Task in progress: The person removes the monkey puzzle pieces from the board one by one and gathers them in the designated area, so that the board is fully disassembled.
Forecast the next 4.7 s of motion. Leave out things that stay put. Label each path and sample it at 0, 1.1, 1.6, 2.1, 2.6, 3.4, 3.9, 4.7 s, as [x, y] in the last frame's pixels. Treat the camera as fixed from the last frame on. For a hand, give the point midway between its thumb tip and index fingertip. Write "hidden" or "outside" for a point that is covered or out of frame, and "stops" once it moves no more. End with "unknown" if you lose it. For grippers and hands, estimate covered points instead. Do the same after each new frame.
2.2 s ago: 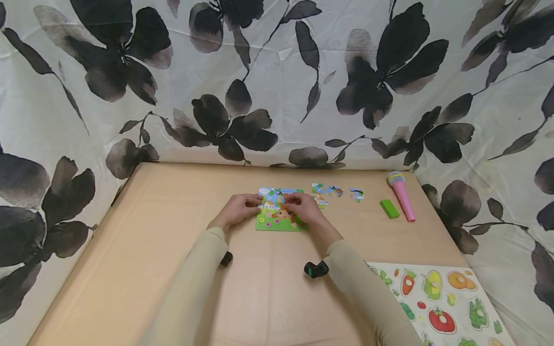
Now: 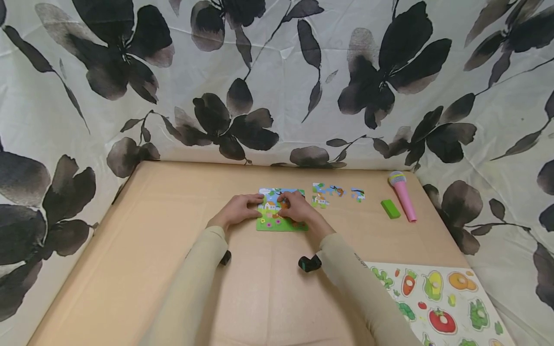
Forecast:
monkey face puzzle piece: [280, 209] [283, 208] [286, 207] [286, 206] [312, 201] [339, 208] stops
right hand: [276, 208] [279, 204] [281, 201] [283, 198] [310, 193] [341, 204] stops

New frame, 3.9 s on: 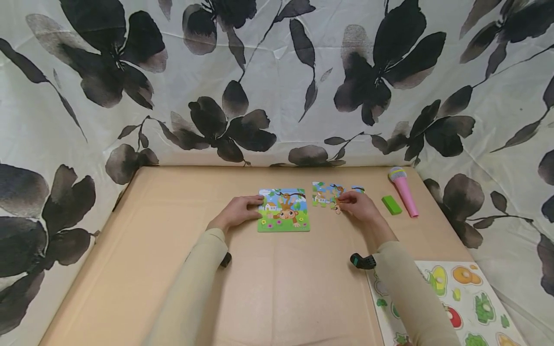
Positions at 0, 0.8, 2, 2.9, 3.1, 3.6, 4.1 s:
right hand: [339, 203] [339, 204] [293, 205] [290, 208] stops

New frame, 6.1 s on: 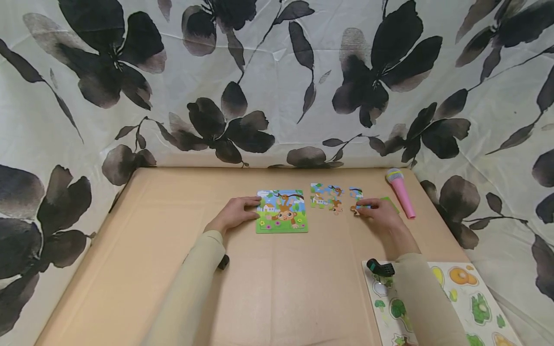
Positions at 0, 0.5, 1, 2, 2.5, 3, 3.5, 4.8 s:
right hand: [358, 207] [355, 206] [355, 206] [353, 205] [331, 197] [296, 207] [275, 213] [270, 217]

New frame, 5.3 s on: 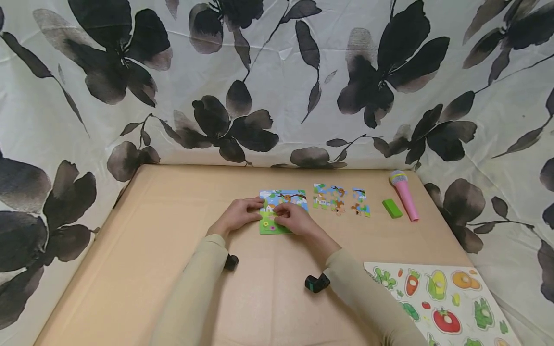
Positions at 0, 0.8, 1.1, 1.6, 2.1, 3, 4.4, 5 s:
green corner puzzle piece with flowers: [268, 225] [269, 223] [268, 223] [269, 222] [269, 221] [287, 219] [321, 220] [319, 220]
right hand: [272, 216] [267, 223] [267, 223] [267, 224] [268, 225] [287, 208] [320, 217] [319, 218]

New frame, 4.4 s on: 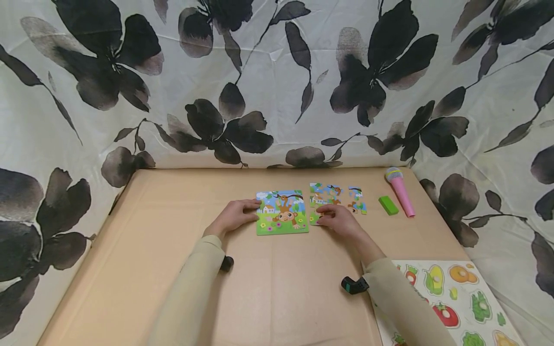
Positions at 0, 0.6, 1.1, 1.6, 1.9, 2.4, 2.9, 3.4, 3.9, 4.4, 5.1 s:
right hand: [316, 217] [315, 218] [315, 219] [303, 212] [291, 213] [287, 212] [281, 213] [279, 220] [275, 224] stops

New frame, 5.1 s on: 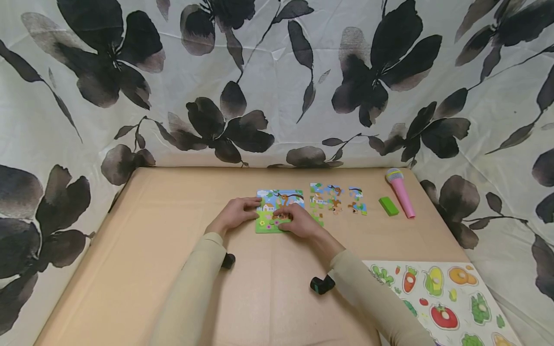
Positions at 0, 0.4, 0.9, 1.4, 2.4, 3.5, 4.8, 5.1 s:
green grass edge puzzle piece: [281, 221] [283, 220] [280, 220] [283, 219] [339, 220] [337, 221] [342, 223] [342, 223]
right hand: [273, 222] [276, 221] [279, 220] [281, 214] [335, 220] [334, 222] [304, 218] [295, 221]

